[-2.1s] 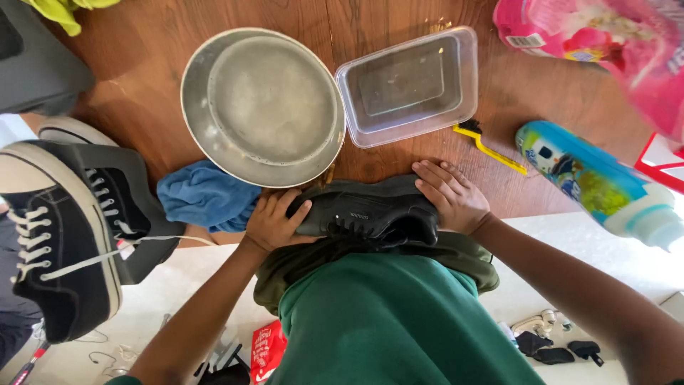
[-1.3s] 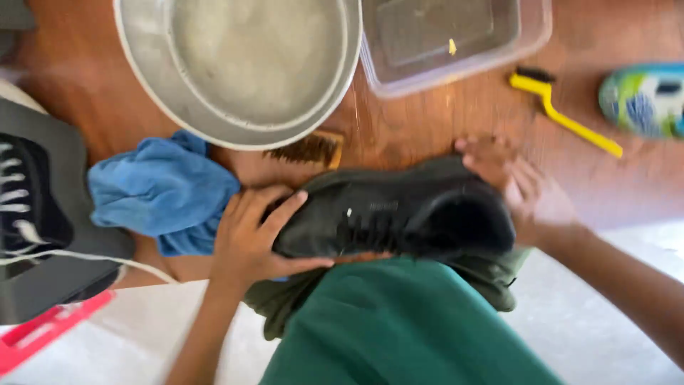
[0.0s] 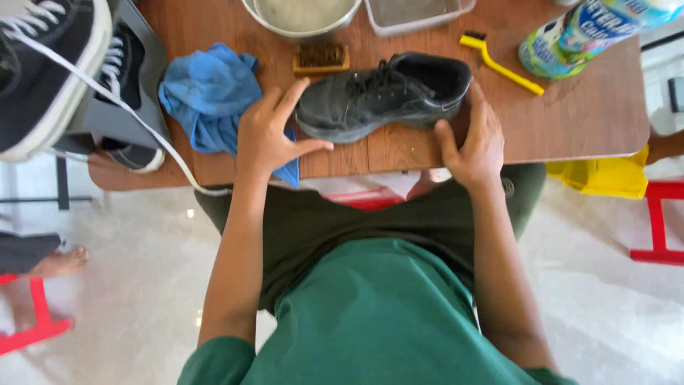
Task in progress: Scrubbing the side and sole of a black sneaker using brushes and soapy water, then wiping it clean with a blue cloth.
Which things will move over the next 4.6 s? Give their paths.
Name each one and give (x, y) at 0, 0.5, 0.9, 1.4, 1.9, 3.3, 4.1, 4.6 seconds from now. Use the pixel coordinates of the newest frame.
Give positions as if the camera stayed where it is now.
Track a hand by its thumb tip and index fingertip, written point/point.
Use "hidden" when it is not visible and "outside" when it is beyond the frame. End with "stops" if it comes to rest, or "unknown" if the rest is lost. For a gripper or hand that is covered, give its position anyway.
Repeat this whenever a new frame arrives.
left hand: (335, 146)/(308, 81) (306, 157)/(290, 113) (311, 152)/(292, 118) (339, 154)/(314, 84) (321, 119)/(304, 66) (336, 144)/(298, 56) (304, 107)/(312, 113) (304, 107)/(311, 109)
right hand: (441, 125)/(470, 86) (437, 132)/(461, 90) (443, 119)/(465, 95) (465, 106)/(472, 92) (479, 92)/(471, 82) (464, 88)/(453, 75) (435, 114)/(455, 77) (435, 115)/(457, 77)

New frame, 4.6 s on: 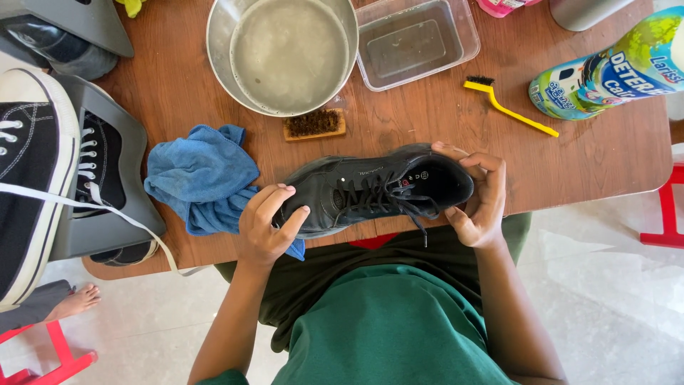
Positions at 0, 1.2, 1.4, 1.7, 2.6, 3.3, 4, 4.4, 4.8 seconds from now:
black sneaker with gray sole: (374, 190) (365, 193) (356, 191) (360, 183) (364, 191) (368, 158) (357, 128) (349, 127) (347, 127)
wooden scrub brush: (314, 125) (314, 125) (314, 125) (314, 125) (330, 129) outside (301, 30) (298, 37) (301, 46)
left hand: (301, 204)/(309, 208) (295, 203)/(275, 214) (287, 195)/(277, 199) (326, 227)/(288, 158) (326, 233)/(288, 166) (359, 230)/(358, 124) (350, 188)/(346, 116) (336, 177)/(343, 115) (338, 175)/(343, 115)
right hand: (443, 207)/(465, 168) (391, 140)/(385, 136) (334, 142)/(345, 121) (326, 146)/(352, 126) (327, 151)/(342, 127) (312, 5)/outside (277, 33)/outside (279, 48)/(274, 4) (281, 55)/(279, 12)

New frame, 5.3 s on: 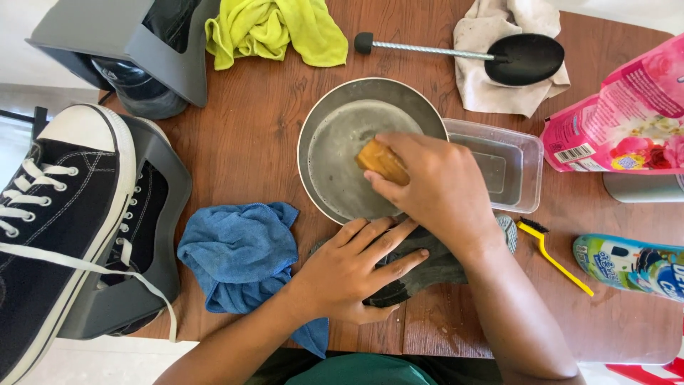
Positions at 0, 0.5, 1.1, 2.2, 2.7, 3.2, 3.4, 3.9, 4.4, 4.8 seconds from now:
black sneaker with gray sole: (421, 263) (421, 258) (418, 246) (412, 256) (411, 255) (413, 260) (418, 266) (414, 301) (418, 282) (418, 282)
wooden scrub brush: (384, 161) (391, 152) (409, 157) (461, 307) (440, 304) (493, 297) (499, 313) (404, 282) (325, 256) (322, 251)
left hand: (398, 304)/(425, 253) (402, 306)/(424, 255) (400, 313)/(423, 264) (417, 349)/(409, 280) (410, 349)/(402, 273) (412, 345)/(392, 269) (414, 350)/(393, 274) (382, 338)/(330, 270) (338, 278)/(310, 262) (326, 270)/(316, 253)
right hand: (372, 174)/(382, 142) (381, 160)/(391, 128) (430, 154)/(435, 99) (432, 336)/(458, 303) (409, 325)/(425, 307) (460, 299)/(472, 291) (497, 368)/(514, 326) (478, 292)/(437, 269) (429, 321)/(425, 303) (441, 341)/(435, 329)

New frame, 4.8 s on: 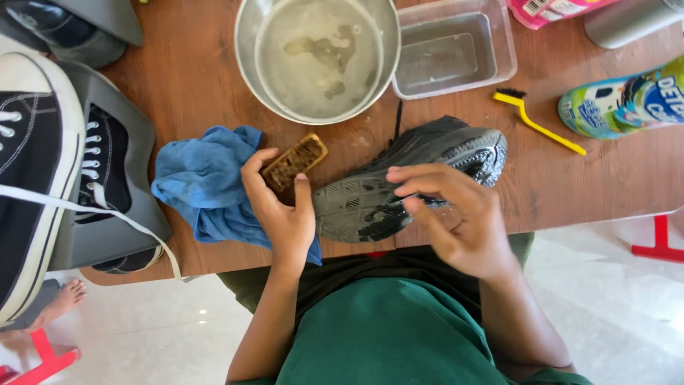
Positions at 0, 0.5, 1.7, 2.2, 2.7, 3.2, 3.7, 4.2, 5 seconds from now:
yellow long-handled brush: (537, 126) (537, 126) (454, 208) (526, 164) (454, 190) (535, 174) (433, 210) (468, 191) (424, 193)
left hand: (292, 169)/(275, 152) (387, 238)/(387, 219) (401, 229)/(374, 164) (397, 228)/(369, 164) (401, 237)/(369, 168) (364, 203)/(368, 166) (347, 204)/(368, 164) (337, 200)/(355, 161) (324, 201)/(345, 170)
right hand: (407, 198)/(399, 189) (573, 148)/(577, 126) (496, 173)/(498, 196) (588, 149)/(579, 174) (476, 165)/(488, 186) (577, 162)/(561, 189) (449, 177)/(463, 209) (461, 167)/(476, 196) (437, 166)/(448, 201)

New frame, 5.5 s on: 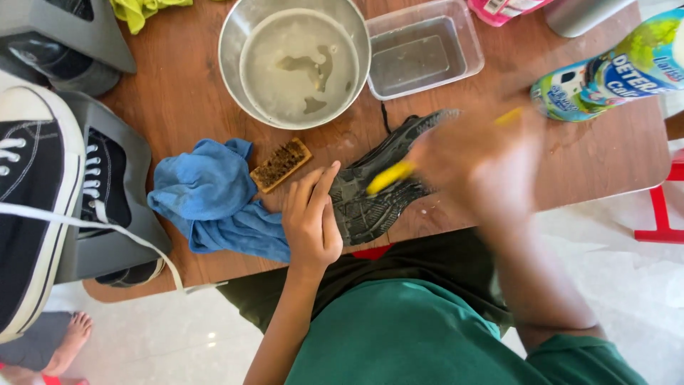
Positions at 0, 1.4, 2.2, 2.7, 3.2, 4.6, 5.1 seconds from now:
black sneaker with gray sole: (390, 176) (397, 172) (398, 173) (400, 171) (389, 183) (403, 182) (413, 177)
yellow long-handled brush: (427, 158) (482, 125) (460, 122) (468, 118) (422, 155) (493, 182) (500, 95)
left hand: (321, 196)/(338, 166) (347, 196)/(340, 165) (365, 199)/(346, 165) (339, 195)/(345, 165) (322, 193)/(341, 165) (388, 241)/(348, 169) (392, 231)/(364, 162)
right hand: (422, 131)/(437, 165) (481, 110)/(512, 135) (464, 91)/(479, 127) (482, 91)/(484, 128) (431, 123)/(440, 152) (524, 186)/(483, 197) (523, 117)/(535, 106)

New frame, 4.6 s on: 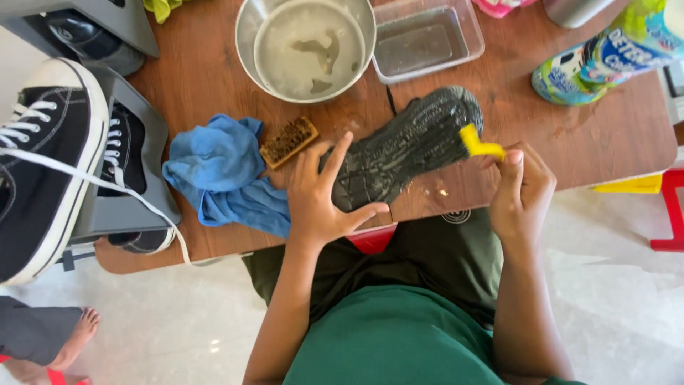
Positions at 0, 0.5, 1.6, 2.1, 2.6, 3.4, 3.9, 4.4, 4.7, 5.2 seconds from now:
black sneaker with gray sole: (401, 148) (411, 146) (396, 109) (390, 112) (390, 113) (406, 124) (410, 128) (410, 139) stops
yellow long-handled brush: (489, 149) (492, 60) (347, 37) (338, 32) (334, 19) (490, 61) (510, 116) (479, 152) (471, 159) (519, 101)
left hand: (387, 207)/(348, 134) (392, 202)/(365, 129) (405, 163)/(363, 94) (404, 163)/(362, 93) (404, 164)/(364, 93) (387, 192)/(354, 122) (407, 173)/(384, 112) (408, 179)/(385, 125) (406, 180)/(384, 125) (410, 176)/(385, 125)
right hand: (518, 148)/(481, 167) (515, 81)/(526, 69) (360, 42)/(357, 39) (351, 36)/(350, 33) (370, 24)/(352, 15) (513, 47)/(513, 43) (526, 96)/(535, 103) (507, 110)/(512, 143) (506, 119)/(510, 147) (553, 69)/(550, 89)

